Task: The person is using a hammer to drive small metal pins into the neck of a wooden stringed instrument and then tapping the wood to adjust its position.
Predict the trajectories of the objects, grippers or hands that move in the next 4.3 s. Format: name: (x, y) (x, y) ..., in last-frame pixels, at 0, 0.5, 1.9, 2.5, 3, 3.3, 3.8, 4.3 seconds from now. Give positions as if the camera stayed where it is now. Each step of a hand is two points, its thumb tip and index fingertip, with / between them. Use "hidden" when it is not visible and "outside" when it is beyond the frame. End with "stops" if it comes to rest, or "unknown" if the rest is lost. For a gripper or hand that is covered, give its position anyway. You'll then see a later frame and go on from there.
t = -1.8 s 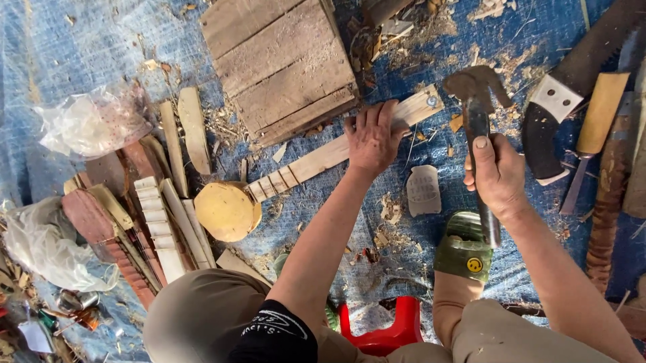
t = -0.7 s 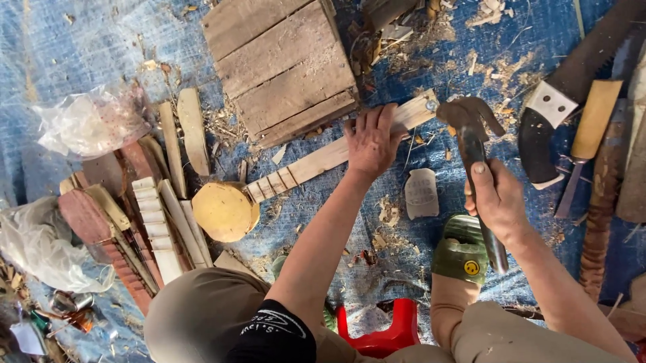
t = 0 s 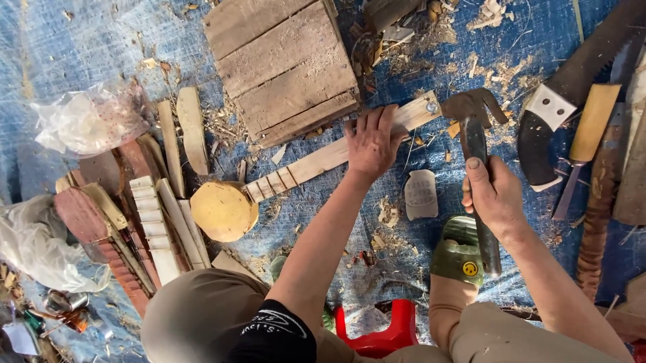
claw hammer: (474, 151) (470, 133) (493, 197) (497, 182) (479, 183) (483, 178) (476, 160) (480, 162)
left hand: (407, 133)/(393, 104) (409, 132)/(395, 104) (391, 138)/(388, 104) (398, 157)/(399, 123) (396, 153)/(398, 125) (394, 150)/(398, 124) (394, 148)/(398, 124) (416, 156)/(402, 118)
right hand: (475, 159)/(467, 175) (469, 140)/(464, 163) (478, 213)/(488, 215) (483, 194)/(491, 195) (465, 203)/(480, 204) (467, 196)/(481, 198) (460, 177)/(476, 177) (461, 177)/(476, 180)

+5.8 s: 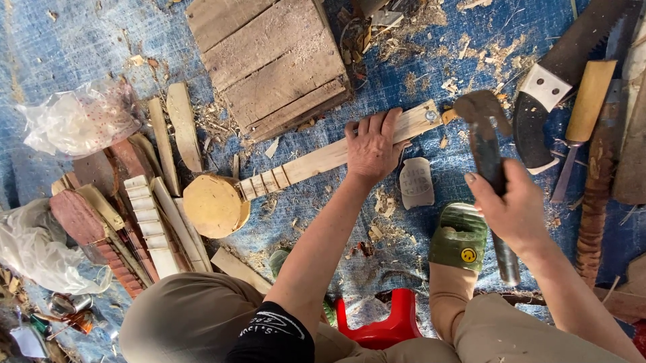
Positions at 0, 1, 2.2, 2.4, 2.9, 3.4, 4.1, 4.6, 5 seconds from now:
claw hammer: (488, 161) (541, 158) (501, 195) (506, 151) (494, 158) (460, 167) (453, 167) (447, 168) (456, 165)
right hand: (471, 182)/(482, 181) (521, 171)/(535, 135) (492, 183)/(497, 151) (490, 176)/(511, 139) (462, 175)/(475, 176) (435, 173)/(449, 177) (426, 170)/(439, 176) (419, 172)/(432, 178) (430, 172)/(448, 175)

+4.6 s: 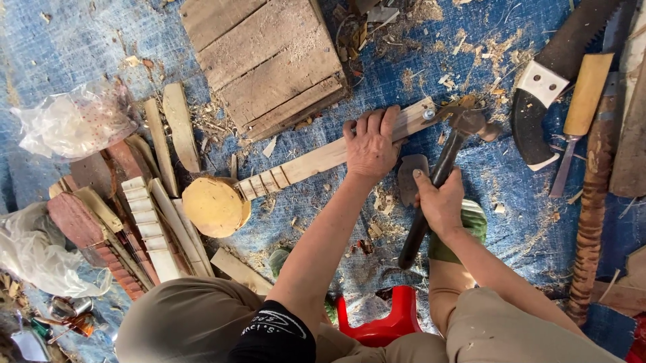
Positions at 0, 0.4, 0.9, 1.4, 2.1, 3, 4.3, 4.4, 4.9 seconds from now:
claw hammer: (446, 164) (456, 161) (464, 158) (466, 155) (467, 152) (473, 147) (469, 149) (469, 150) (466, 154)
right hand: (418, 169)/(432, 175) (429, 168)/(447, 172) (444, 169)/(464, 166) (451, 166)/(472, 158) (452, 165)/(471, 157) (456, 166)/(476, 160) (454, 163)/(476, 156) (454, 163)/(476, 156) (449, 165)/(462, 167)

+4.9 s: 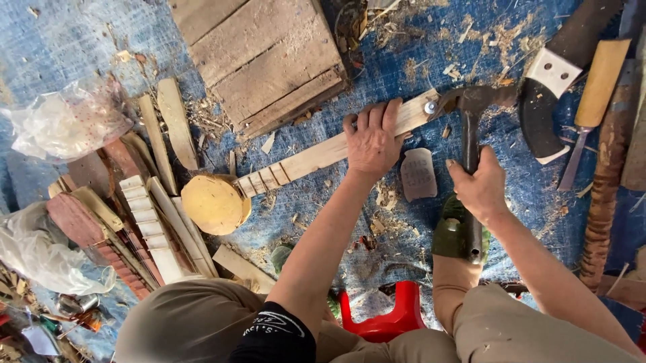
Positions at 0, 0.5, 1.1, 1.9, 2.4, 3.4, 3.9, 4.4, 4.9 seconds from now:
claw hammer: (470, 149) (475, 144) (502, 126) (485, 151) (481, 142) (483, 129) (483, 124) (491, 121) (496, 122)
right hand: (452, 161)/(466, 162) (453, 153)/(468, 156) (472, 150)/(489, 145) (463, 166)/(483, 168) (470, 155)/(485, 151) (468, 140)/(483, 114) (465, 137)/(480, 113) (473, 140)/(485, 134) (484, 139)/(495, 118)

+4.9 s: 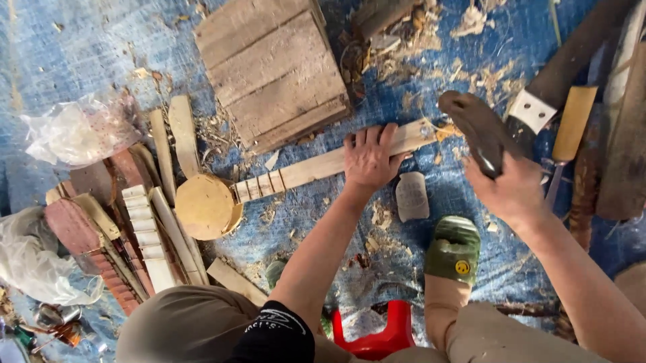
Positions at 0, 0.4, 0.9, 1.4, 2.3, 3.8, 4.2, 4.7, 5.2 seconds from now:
claw hammer: (485, 147) (480, 139) (493, 141) (477, 170) (462, 166) (516, 148) stops
pale wooden instrument with round yellow body: (303, 172) (301, 173) (299, 170) (300, 171) (301, 168) (304, 175) (290, 222) outside outside
left hand: (405, 153)/(391, 124) (405, 149)/(391, 122) (404, 149)/(389, 122) (403, 152)/(392, 124) (405, 151)/(394, 122) (403, 160)/(397, 136) (397, 221)/(383, 196) outside outside
right hand: (474, 162)/(483, 144) (456, 153)/(470, 155) (471, 154)/(485, 156) (460, 169)/(471, 181) (452, 167)/(458, 171) (471, 171)/(489, 150) (451, 251)/(457, 189) outside outside

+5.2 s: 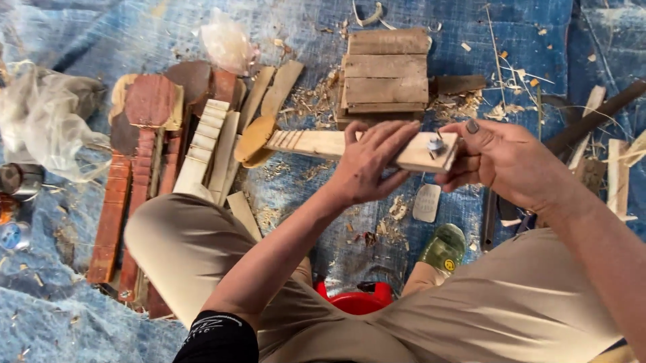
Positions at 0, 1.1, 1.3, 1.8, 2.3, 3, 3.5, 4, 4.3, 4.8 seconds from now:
pale wooden instrument with round yellow body: (338, 146) (349, 153) (346, 148) (337, 155) (349, 158) (365, 173) (362, 157) (349, 126) (342, 130) (351, 148)
left hand: (412, 168)/(417, 122) (397, 148)/(400, 125) (376, 155)/(384, 120) (364, 146)/(378, 126) (363, 161)/(366, 127) (367, 169)/(382, 141) (371, 170)/(378, 151) (357, 153)/(357, 108) (362, 147)/(354, 112) (392, 134)/(387, 108)
right hand: (468, 128)/(438, 133) (433, 150)/(425, 112) (440, 148)/(431, 110) (435, 171)/(427, 112) (443, 190)/(438, 136) (470, 210)/(461, 145) (497, 148)/(499, 151) (506, 177)/(501, 168) (496, 168)/(494, 166) (521, 187)/(517, 177)

